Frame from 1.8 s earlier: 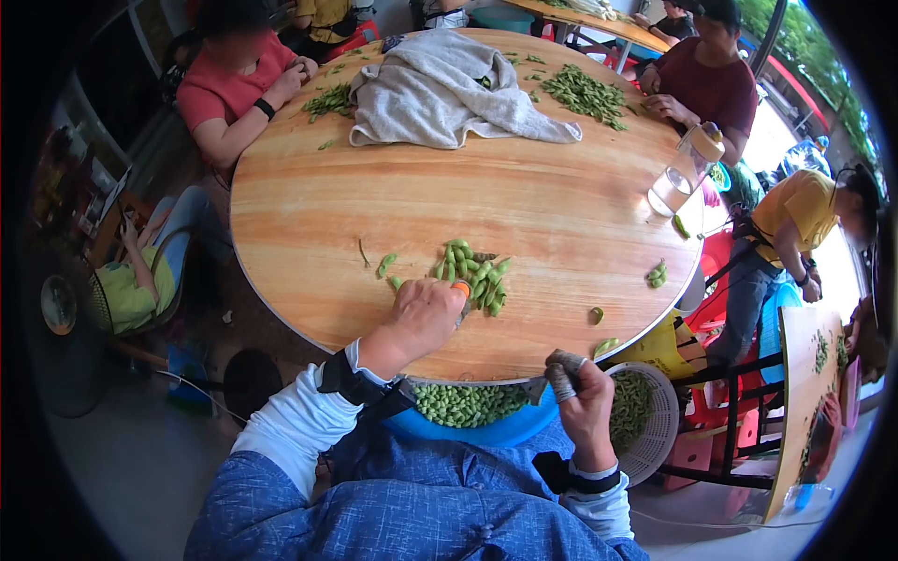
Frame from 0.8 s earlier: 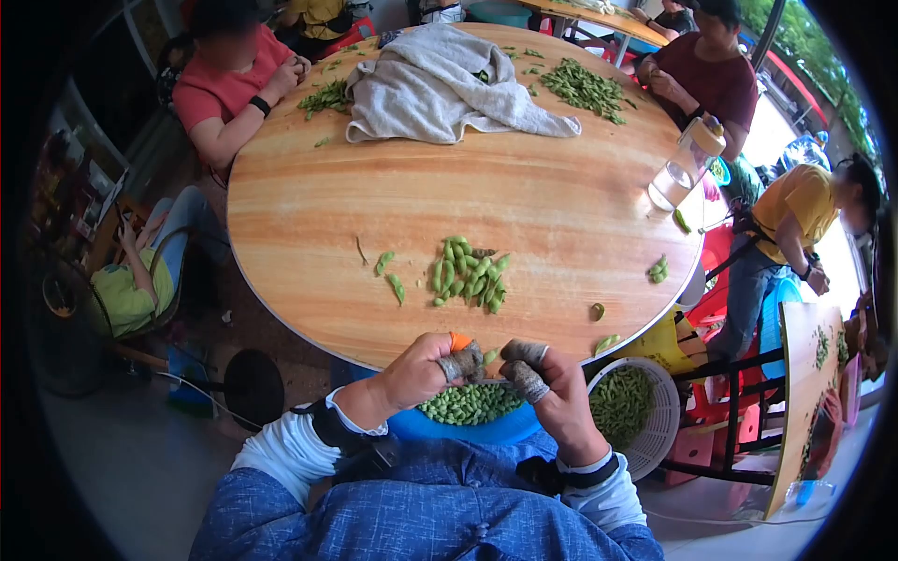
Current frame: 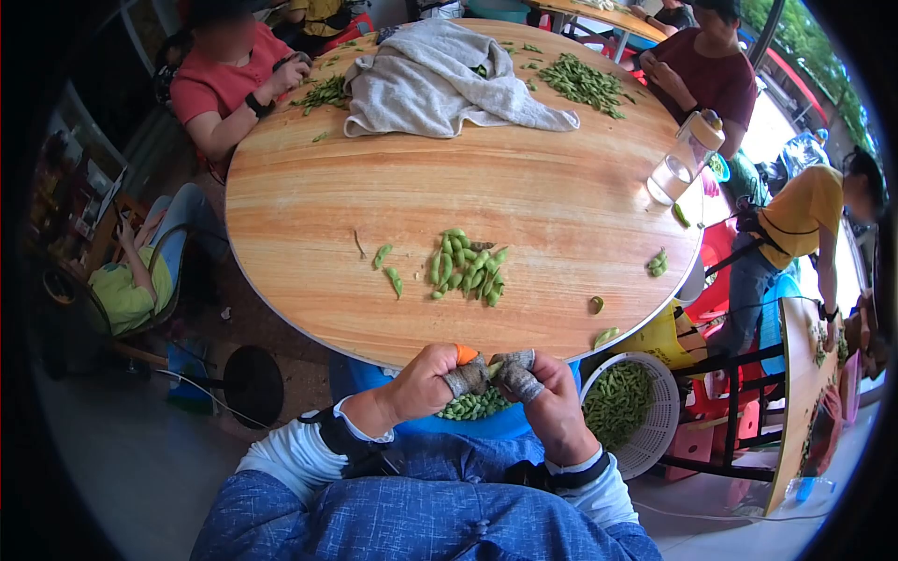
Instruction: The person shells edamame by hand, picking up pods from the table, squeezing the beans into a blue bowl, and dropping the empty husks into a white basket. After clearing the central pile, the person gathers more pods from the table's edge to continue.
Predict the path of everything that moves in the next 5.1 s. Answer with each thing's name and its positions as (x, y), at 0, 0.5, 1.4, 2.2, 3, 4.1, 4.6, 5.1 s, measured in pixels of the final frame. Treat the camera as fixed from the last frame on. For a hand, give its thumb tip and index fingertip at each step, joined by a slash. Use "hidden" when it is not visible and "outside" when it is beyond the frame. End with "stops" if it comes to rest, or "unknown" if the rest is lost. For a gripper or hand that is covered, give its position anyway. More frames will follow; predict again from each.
green edamame pod: (492, 367) (493, 368) (483, 367) (494, 359) (489, 364) (478, 355) (484, 372) (494, 379)
left hand: (489, 375)/(483, 385) (487, 383)/(488, 369) (480, 361)/(485, 361) (472, 384)/(477, 361) (472, 359)/(479, 370) (466, 338)/(479, 349) (483, 377)/(482, 396) (483, 386)/(483, 384)
right hand: (508, 369)/(495, 366) (506, 375)/(496, 365) (507, 374)/(499, 369) (498, 373)/(495, 367) (494, 379)/(491, 369) (499, 370)/(500, 353) (494, 385)/(490, 368) (500, 388)/(495, 372)

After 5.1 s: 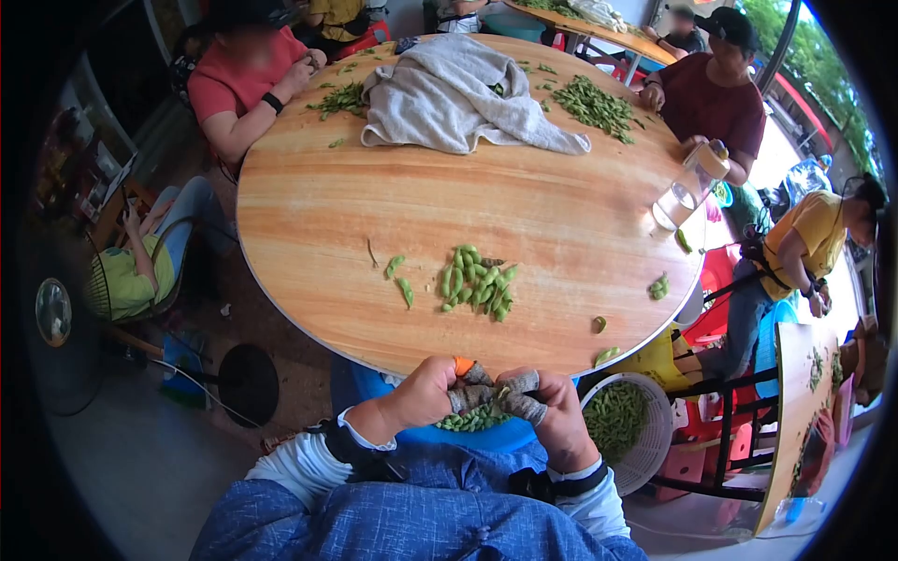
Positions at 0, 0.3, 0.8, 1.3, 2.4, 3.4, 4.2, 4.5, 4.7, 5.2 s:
green edamame pod: (501, 391) (491, 392) (628, 382) hidden hidden hidden hidden hidden hidden hidden
green edamame pod: hidden hidden hidden hidden (460, 416) (468, 404) (448, 410) (458, 399) (468, 398) (462, 403)
left hand: (490, 397)/(489, 395) (486, 400)/(490, 394) (478, 391)/(479, 379) (441, 285)/(429, 277) (455, 420)/(457, 424) (454, 419)/(469, 406) (440, 376)/(467, 387) (461, 406)/(465, 397) (459, 404)/(459, 400) (447, 408)/(462, 390)
right hand: (507, 400)/(502, 385) (494, 404)/(494, 390) (635, 403)/(636, 393) (607, 413)/(611, 406) (475, 420)/(469, 410) (484, 413)/(470, 396) (463, 417)/(455, 402) (467, 408)/(465, 401) (467, 412)/(464, 407) (470, 417)/(465, 405)

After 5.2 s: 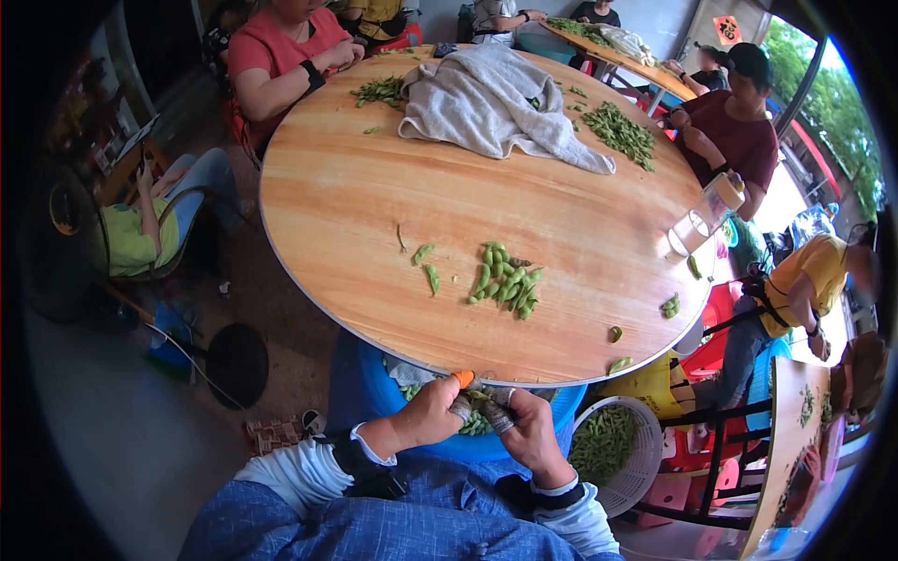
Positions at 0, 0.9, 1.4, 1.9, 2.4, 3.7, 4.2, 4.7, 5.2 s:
green edamame pod: hidden hidden hidden hidden (474, 283) (474, 318) (516, 398) (510, 407) (503, 407)
left hand: (462, 402)/(479, 385) (476, 371)/(483, 363) (481, 282)/(483, 269) (471, 272)/(472, 264) (464, 287)/(469, 289) (465, 312)/(469, 319) (506, 396)/(502, 404) (486, 412)/(499, 408) (483, 415)/(508, 390)
right hand: (487, 411)/(483, 399) (605, 419)/(615, 408) (611, 421)/(613, 412) (556, 391)/(558, 374) (551, 377)/(550, 353) (624, 349)/(627, 336) (528, 417)/(517, 403) (519, 411)/(511, 399) (515, 414)/(501, 400)

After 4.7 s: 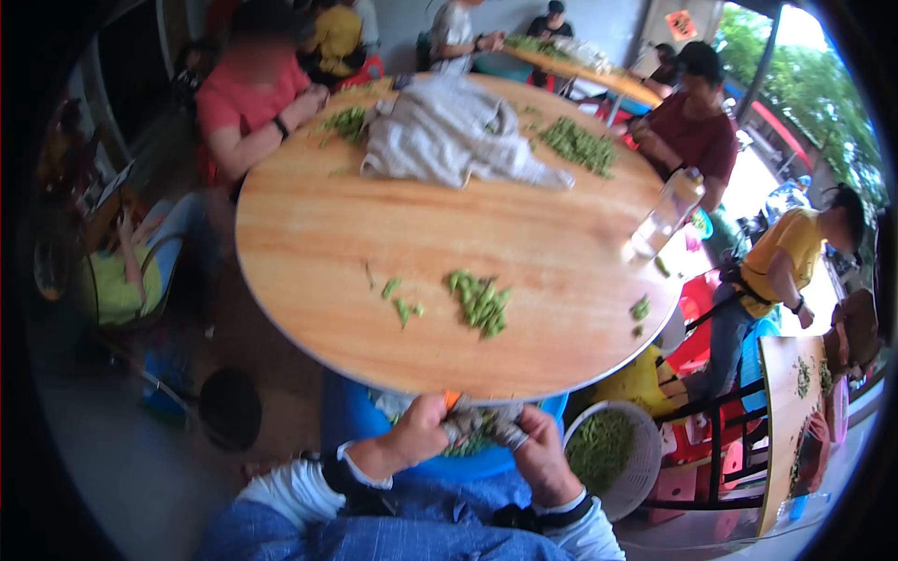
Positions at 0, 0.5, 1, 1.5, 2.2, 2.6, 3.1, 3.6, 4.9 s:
green edamame pod: (485, 422) (479, 423) (470, 414) (470, 415) hidden hidden hidden hidden hidden
left hand: (464, 429)/(476, 424) (462, 432)/(482, 407) (479, 426)/(482, 414) (461, 425)/(469, 424) (441, 362)/(429, 354) (416, 328)/(414, 328) (450, 443)/(459, 436) (453, 295)/(452, 279) (479, 392)/(477, 371)
right hand: (494, 425)/(485, 414) (490, 428)/(476, 416) (485, 420)/(477, 408) (472, 434)/(470, 422) (590, 427)/(593, 413) (585, 439)/(585, 431) (550, 416)/(553, 410) (521, 396)/(515, 371) (495, 416)/(489, 396)

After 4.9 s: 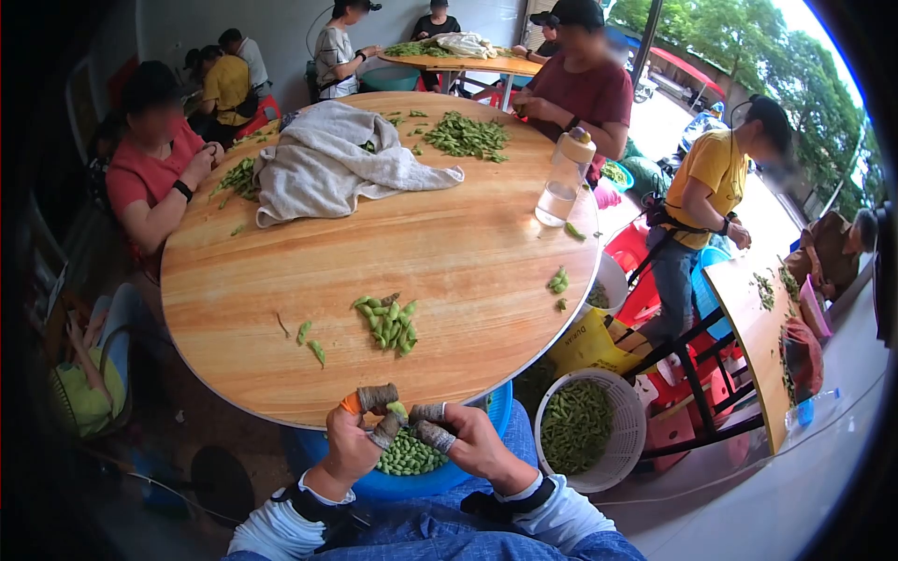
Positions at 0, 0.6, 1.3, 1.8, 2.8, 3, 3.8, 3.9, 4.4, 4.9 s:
green edamame pod: (397, 410) (411, 434) (418, 433) (419, 437) (418, 440) hidden hidden hidden hidden hidden
green edamame pod: hidden hidden hidden hidden hidden hidden (382, 369) (405, 394) (419, 417) (423, 423)
left hand: (399, 414)/(391, 394) (399, 436)/(414, 442) (417, 442)/(419, 433) (411, 451)/(411, 432) (406, 452)/(413, 438) (394, 438)/(392, 423) (370, 362)/(368, 355) (392, 391)/(387, 382) (416, 423)/(418, 421) (419, 437)/(423, 430)
right hand: (421, 433)/(411, 414) (437, 441)/(425, 423) (431, 438)/(423, 431) (430, 438)/(420, 428) (436, 449)/(428, 438) (527, 421)/(527, 412) (427, 407)/(424, 385) (418, 404)/(414, 387) (431, 421)/(423, 420) (432, 425)/(422, 423)

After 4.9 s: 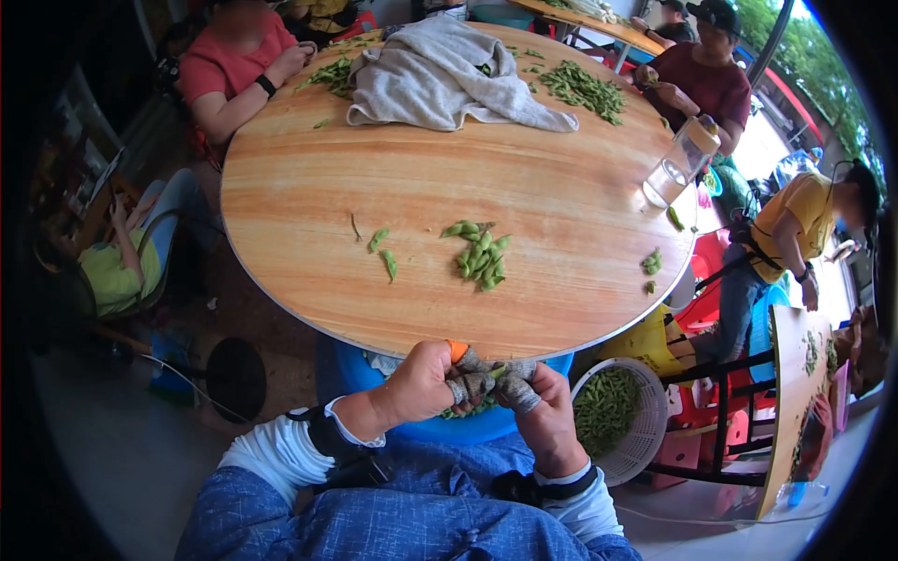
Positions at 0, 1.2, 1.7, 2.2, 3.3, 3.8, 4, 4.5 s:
green edamame pod: (497, 373) (478, 384) (467, 388) (457, 397) hidden hidden hidden hidden
green edamame pod: hidden hidden hidden hidden (455, 251) (491, 385) (489, 390) (493, 381)
left hand: (486, 388)/(491, 381) (466, 386)/(475, 388) (461, 393)/(472, 392) (456, 404)/(472, 396) (438, 238)/(441, 231) (469, 361)/(482, 385) (481, 373)/(494, 400) (464, 400)/(474, 378)
right hand: (509, 379)/(495, 373) (481, 398)/(482, 387) (478, 409)/(480, 403) (477, 412)/(476, 402) (531, 396)/(532, 374) (505, 392)/(502, 362) (504, 394)/(502, 362) (522, 387)/(509, 380)

